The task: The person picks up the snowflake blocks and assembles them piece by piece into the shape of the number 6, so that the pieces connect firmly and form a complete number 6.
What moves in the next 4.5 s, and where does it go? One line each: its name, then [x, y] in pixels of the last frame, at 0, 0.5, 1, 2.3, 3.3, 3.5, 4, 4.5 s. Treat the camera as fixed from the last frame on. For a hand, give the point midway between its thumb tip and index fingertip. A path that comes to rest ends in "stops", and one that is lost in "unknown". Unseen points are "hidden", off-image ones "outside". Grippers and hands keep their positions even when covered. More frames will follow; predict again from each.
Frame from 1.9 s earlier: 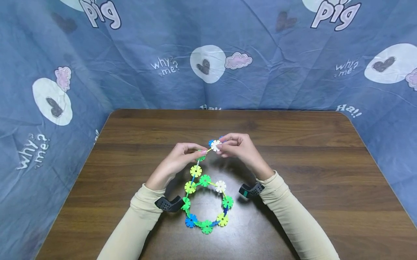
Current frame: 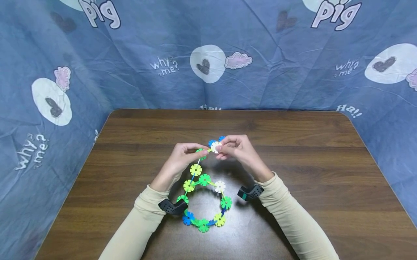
white snowflake block: [216, 147] [216, 147] [214, 149] [205, 151] stops
white snowflake block: hidden hidden hidden [233, 140] [215, 148] [215, 151] [214, 153] [212, 150]
right hand: [211, 148] [212, 148] [209, 150] [228, 141] [210, 149] [208, 152] [206, 153] [207, 149]

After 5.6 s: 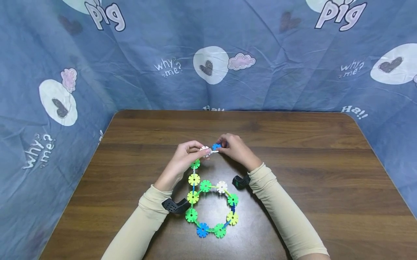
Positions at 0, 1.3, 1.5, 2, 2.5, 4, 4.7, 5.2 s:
blue snowflake block: [226, 140] [226, 140] [226, 140] [226, 140] [226, 140] [226, 140] [228, 145] [230, 150]
left hand: [202, 150] [203, 149] [203, 150] [204, 150] [203, 149] [196, 144] [198, 146] [199, 147]
right hand: [210, 146] [218, 151] [219, 150] [217, 151] [218, 151] [218, 138] [222, 144] [228, 152]

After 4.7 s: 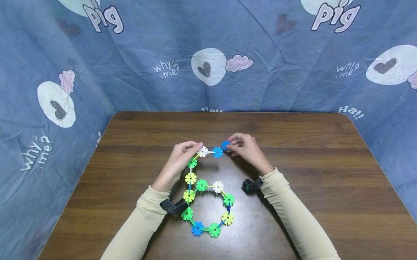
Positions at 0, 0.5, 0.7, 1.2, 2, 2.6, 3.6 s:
multicolored snowflake block assembly: [202, 185] [201, 185] [202, 185] [202, 188] [203, 184] [204, 180] [211, 172]
white snowflake block: [203, 152] [203, 152] [203, 152] [204, 153] [203, 152] [204, 152] [209, 145]
white snowflake block: [210, 152] [211, 152] [211, 152] [211, 154] [210, 152] [210, 151] [215, 144]
blue snowflake block: [218, 152] [218, 152] [218, 152] [218, 153] [216, 152] [217, 152] [222, 144]
right hand: [221, 145] [226, 152] [224, 153] [220, 156] [225, 157] [217, 184] [223, 174]

